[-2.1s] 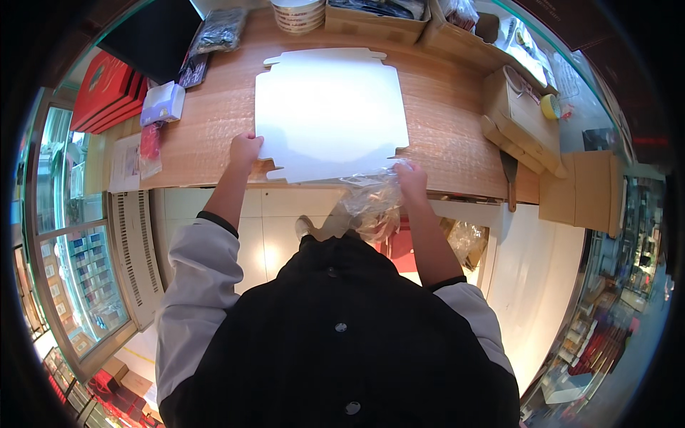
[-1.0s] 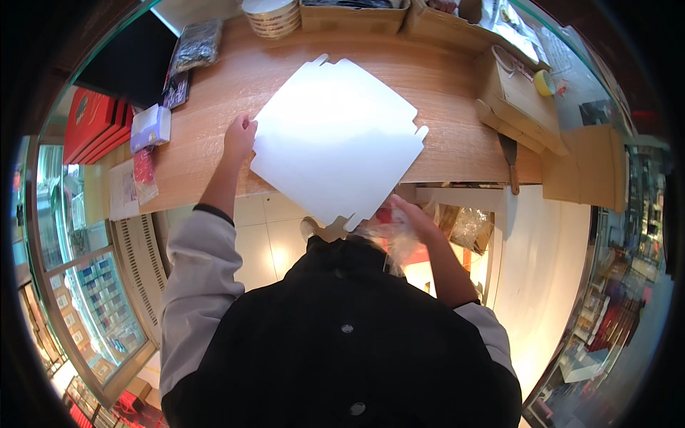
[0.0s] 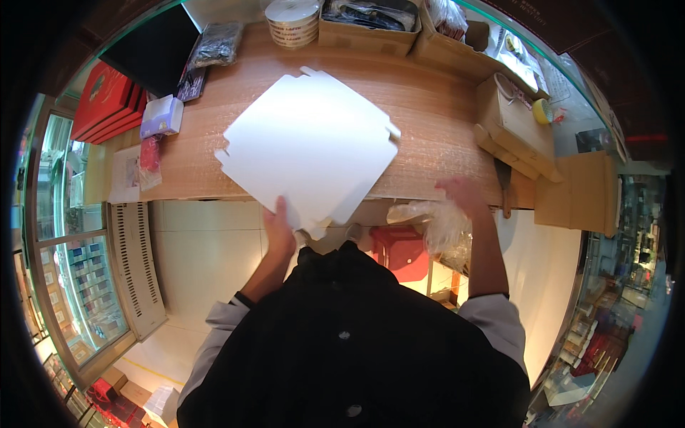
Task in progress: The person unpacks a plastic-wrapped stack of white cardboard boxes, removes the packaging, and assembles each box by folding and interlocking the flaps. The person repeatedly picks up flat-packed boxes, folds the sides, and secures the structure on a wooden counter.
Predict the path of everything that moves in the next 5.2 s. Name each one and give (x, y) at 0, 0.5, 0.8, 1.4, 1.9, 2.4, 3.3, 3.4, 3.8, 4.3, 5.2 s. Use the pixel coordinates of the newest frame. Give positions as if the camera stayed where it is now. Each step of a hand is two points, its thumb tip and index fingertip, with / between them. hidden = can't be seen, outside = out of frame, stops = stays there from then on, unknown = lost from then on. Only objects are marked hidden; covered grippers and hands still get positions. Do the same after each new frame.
stack of flat white box blanks: (308, 150) (357, 135) (345, 131) (335, 127) stops
crumpled clear plastic wrap: (441, 227) (407, 288) (401, 298) (405, 244) (424, 287) (416, 278) (471, 257) (463, 253) stops
left hand: (282, 197)/(280, 188) (367, 181)/(375, 184) (349, 173)/(358, 176) (416, 234)/(423, 239) (445, 296)/(453, 284) (428, 285)/(433, 271) (309, 356)/(309, 352) (307, 364)/(307, 360) (236, 402)/(237, 400) outside outside
right hand: (438, 184)/(438, 189) (437, 272)/(431, 282) (438, 282)/(432, 292) (431, 273)/(437, 260) (443, 285)/(440, 271) (423, 273)/(426, 269) (438, 257)/(452, 248) (420, 261)/(425, 253) outside outside unknown

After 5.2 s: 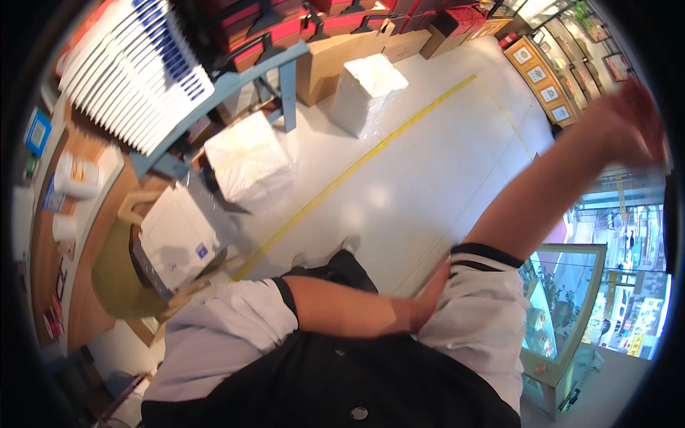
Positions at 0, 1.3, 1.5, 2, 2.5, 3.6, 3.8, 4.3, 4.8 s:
plastic-wrapped white stack: (366, 93) (367, 108) (392, 124) (415, 259) (378, 417) outside outside outside outside
left hand: (459, 273)/(471, 272) (281, 212)/(284, 220) (276, 206)/(275, 213) (405, 217)/(407, 219) (388, 425)/(390, 423) outside stops
right hand: (618, 74)/(608, 56) (377, 110)/(377, 117) (404, 128)/(402, 134) (419, 262)/(415, 266) outside outside outside outside outside

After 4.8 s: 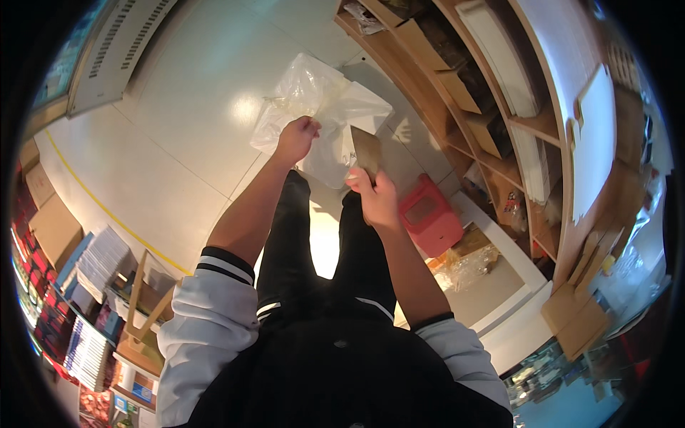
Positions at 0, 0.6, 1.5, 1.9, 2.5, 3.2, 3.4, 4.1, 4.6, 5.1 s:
plastic-wrapped white stack: (321, 118) (315, 121) (316, 123) (317, 124) (327, 125) (311, 123) (303, 126) (295, 132) (307, 130) (322, 135)
wooden-handled metal scraper: (367, 158) (325, 132) (372, 71) (410, 83) (368, 180) (350, 152) (316, 154) (290, 153) (333, 132) (403, 116)
left hand: (315, 124)/(317, 128) (313, 137)/(317, 136) (322, 181)/(316, 187) (288, 224)/(288, 216) (309, 143)/(306, 142) (293, 151)/(300, 143) (289, 159)/(291, 154) (288, 162)/(289, 161) (292, 183)/(290, 179) (251, 236)/(241, 226)
right hand: (360, 173)/(358, 170) (336, 146)/(334, 138) (382, 58)/(371, 67) (408, 82)/(397, 84) (364, 186)/(359, 203) (348, 165)/(349, 180) (328, 166)/(324, 160) (314, 167)/(314, 164) (327, 138)/(323, 142) (414, 113)/(394, 109)

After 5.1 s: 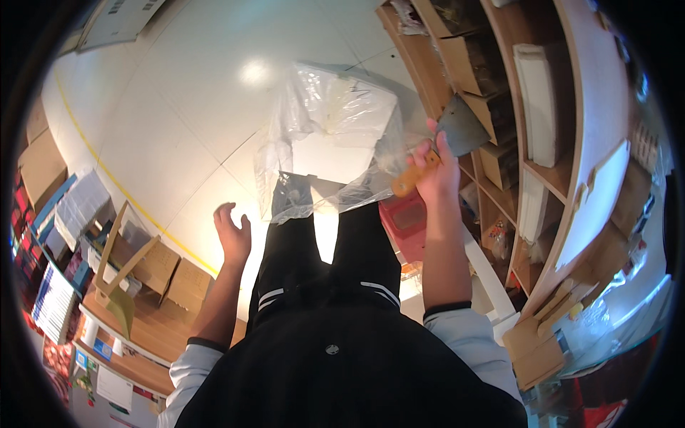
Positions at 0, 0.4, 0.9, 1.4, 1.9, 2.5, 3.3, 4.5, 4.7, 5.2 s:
plastic-wrapped white stack: (334, 137) (334, 137) (334, 137) (334, 137) (334, 137) (332, 112) stops
wooden-handled metal scraper: (444, 144) (474, 274) (525, 305) hidden hidden hidden hidden hidden hidden hidden
small dark sliver of debris: hidden hidden hidden hidden hidden (330, 97) (330, 97) (330, 97) (320, 107) (327, 105)
left hand: (245, 215)/(237, 203) (294, 124)/(298, 135) (268, 64)/(273, 66) (303, 82)/(305, 70) (335, 60)/(326, 36) (268, 105)/(271, 94) (279, 144)/(284, 133) (292, 155)/(297, 147) unknown
right hand: (446, 138)/(427, 128) (453, 282)/(468, 270) (516, 306)/(520, 309) (530, 306)/(532, 307) (322, 147)/(324, 124) (340, 112)/(349, 100) (369, 123)/(371, 114) (330, 118)/(334, 110) (326, 113)/(330, 109) (330, 109)/(332, 112)

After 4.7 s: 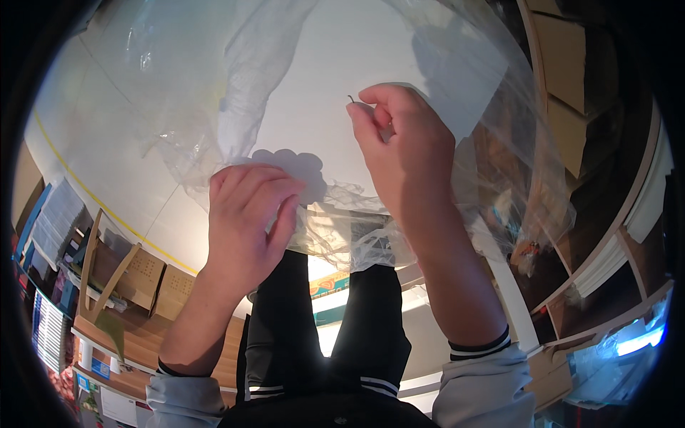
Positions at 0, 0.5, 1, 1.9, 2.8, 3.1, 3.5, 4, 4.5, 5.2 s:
plastic-wrapped white stack: (353, 107) (353, 107) (353, 107) (353, 107) (353, 107) (353, 107) (344, 82) (415, 23) (396, 78) (514, 68)
small dark sliver of debris: (351, 100) (378, 99) (601, 333) (586, 332) hidden hidden hidden hidden hidden hidden
right hand: (358, 110)/(369, 100) (377, 105)/(379, 111) (558, 295)/(549, 301) (573, 322)/(570, 320) (470, 306)/(469, 304) (468, 264)/(466, 254) (408, 170)/(384, 151) (459, 117)/(452, 107) (503, 131)/(517, 114) (594, 162)/(594, 144)

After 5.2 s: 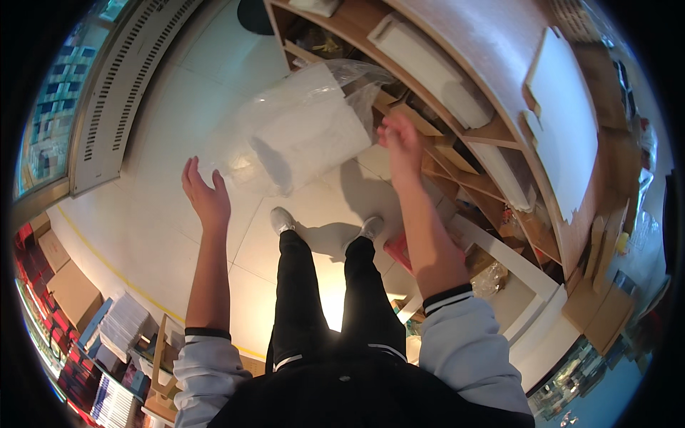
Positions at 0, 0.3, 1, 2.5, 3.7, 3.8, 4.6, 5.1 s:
single white box blank: hidden hidden (583, 136) (585, 131) (579, 122) (583, 121) (600, 143) (590, 131)
left hand: (216, 168)/(202, 155) (299, 167)/(282, 130) (523, 174)/(536, 161) (539, 156)/(537, 147) (526, 128)/(518, 122) (537, 129)/(534, 119) (539, 171)/(547, 165) (544, 151)/(548, 148)
right hand: (391, 126)/(391, 114) (399, 257)/(397, 251) (552, 211)/(567, 195) (539, 173)/(541, 172) (556, 173)/(552, 182) (556, 173)/(551, 181) (550, 203)/(543, 198) (554, 171)/(560, 168)

